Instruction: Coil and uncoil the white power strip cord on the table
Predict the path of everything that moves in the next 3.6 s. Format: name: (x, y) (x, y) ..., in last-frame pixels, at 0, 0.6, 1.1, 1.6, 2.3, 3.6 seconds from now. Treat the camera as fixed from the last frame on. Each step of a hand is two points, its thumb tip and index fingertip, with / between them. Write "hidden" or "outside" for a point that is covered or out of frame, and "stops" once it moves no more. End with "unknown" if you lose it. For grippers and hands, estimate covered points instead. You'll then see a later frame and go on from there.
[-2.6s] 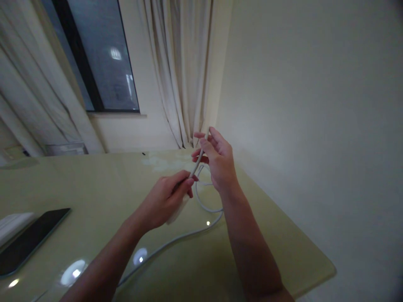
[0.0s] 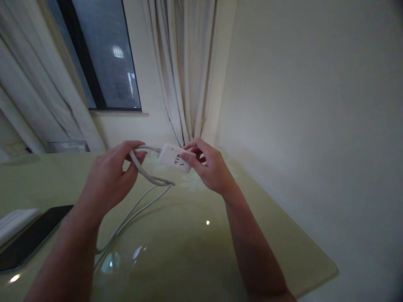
white power strip with cord: (161, 172) (167, 185) (161, 183) (169, 179) (178, 178) (169, 188)
left hand: (143, 154)/(145, 147) (167, 168)/(159, 164) (127, 145)/(119, 149) (144, 173)/(137, 176) (179, 180)/(179, 187) (181, 196)/(172, 200)
right hand: (181, 154)/(184, 154) (165, 160)/(166, 170) (212, 138)/(207, 139) (242, 132)/(237, 131) (246, 132)/(242, 130) (208, 131)/(215, 146)

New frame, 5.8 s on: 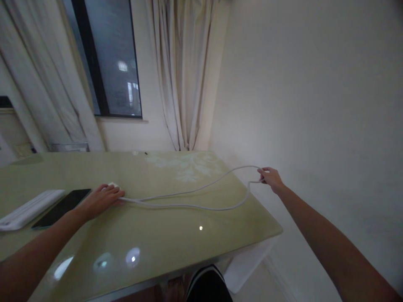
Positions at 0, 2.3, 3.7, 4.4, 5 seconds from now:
white power strip with cord: (186, 200) (173, 194) (177, 187) (185, 217) (188, 212)
left hand: (117, 198)/(123, 197) (190, 215)/(191, 219) (164, 161)/(168, 159) (133, 171)/(137, 170) (171, 177)/(168, 185)

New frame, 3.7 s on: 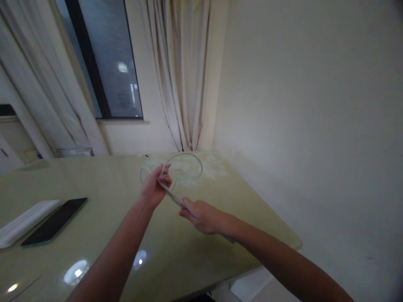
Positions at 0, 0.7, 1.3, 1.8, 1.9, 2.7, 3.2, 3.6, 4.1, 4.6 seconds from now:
white power strip with cord: (178, 195) (187, 227) (191, 220) (187, 211) (186, 212) (183, 209) (187, 197) (184, 194) (181, 205) (186, 198)
left hand: (162, 165)/(167, 163) (131, 177)/(136, 176) (171, 183)/(169, 190) (152, 182)/(161, 190) (151, 184)/(160, 191) (151, 184)/(160, 196) (173, 193)/(176, 198) (168, 189)/(166, 196) (159, 183)/(159, 196) (157, 183)/(157, 198)
right hand: (179, 214)/(183, 211) (232, 268)/(242, 254) (229, 218)/(234, 209) (188, 183)/(185, 192) (175, 183)/(171, 194) (171, 191)/(176, 185) (189, 158)/(186, 157) (185, 159)/(187, 162) (170, 190)/(171, 186) (182, 158)/(181, 154)

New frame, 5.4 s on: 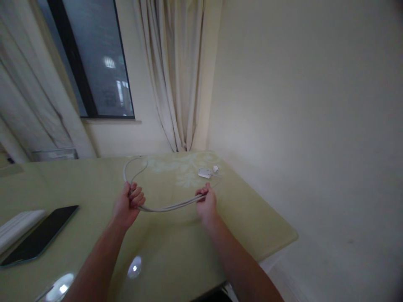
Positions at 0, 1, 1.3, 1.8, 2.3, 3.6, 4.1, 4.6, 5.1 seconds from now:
white power strip with cord: (173, 200) (180, 206) (181, 197) (198, 198) (192, 205) (206, 173) (210, 172) stops
left hand: (130, 183)/(132, 190) (137, 188)/(141, 190) (148, 180)/(151, 178) (197, 186)/(200, 186) (187, 188)/(185, 190) (169, 195)/(168, 192) (180, 197)/(181, 199) (194, 204)/(194, 205) (195, 204)/(195, 204)
right hand: (205, 179)/(206, 188) (210, 173)/(207, 180) (202, 177)/(200, 184) (197, 186)/(193, 192) (187, 190)/(185, 192) (208, 166)/(210, 162) (190, 177)/(185, 180) (191, 183)/(181, 189) (192, 182)/(179, 189)

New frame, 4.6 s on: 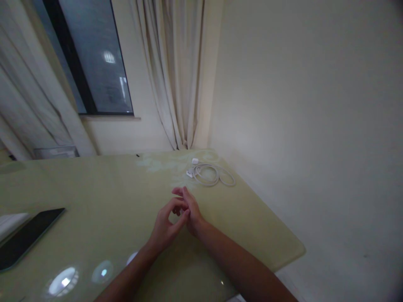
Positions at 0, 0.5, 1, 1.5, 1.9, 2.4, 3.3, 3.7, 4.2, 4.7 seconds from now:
white power strip with cord: (208, 174) (208, 174) (208, 174) (208, 174) (205, 174) (200, 180) (176, 172) (183, 172) (182, 175) (181, 172)
left hand: (187, 210)/(187, 211) (188, 210)/(188, 210) (189, 210)/(190, 206) (193, 214)/(190, 216) (156, 188)/(175, 188) (164, 194)/(166, 193) (153, 150)/(156, 167) (150, 147)/(178, 153) (146, 146)/(179, 152) (149, 148)/(171, 151)
right hand: (184, 186)/(175, 192) (186, 185)/(173, 191) (186, 185)/(174, 192) (190, 181)/(180, 186) (204, 168)/(207, 164) (202, 172)/(205, 170) (175, 150)/(179, 157) (180, 146)/(184, 152) stops

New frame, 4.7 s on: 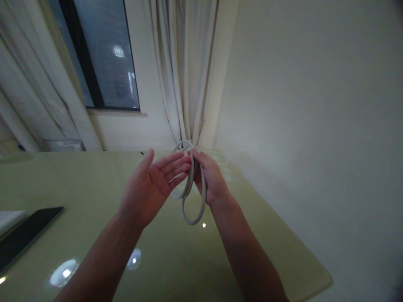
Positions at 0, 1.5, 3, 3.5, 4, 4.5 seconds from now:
white power strip with cord: (191, 180) (186, 170) (173, 190) (173, 186) (180, 184) (180, 181)
left hand: (155, 149)/(180, 154) (144, 158)/(150, 164) (163, 156)/(166, 148) (168, 158)/(173, 143) (178, 160)/(178, 162) (180, 161)/(181, 160)
right hand: (190, 148)/(192, 155) (225, 136)/(219, 149) (199, 141)/(192, 153) (195, 146)/(183, 155) (183, 151)/(178, 158) (180, 151)/(172, 153)

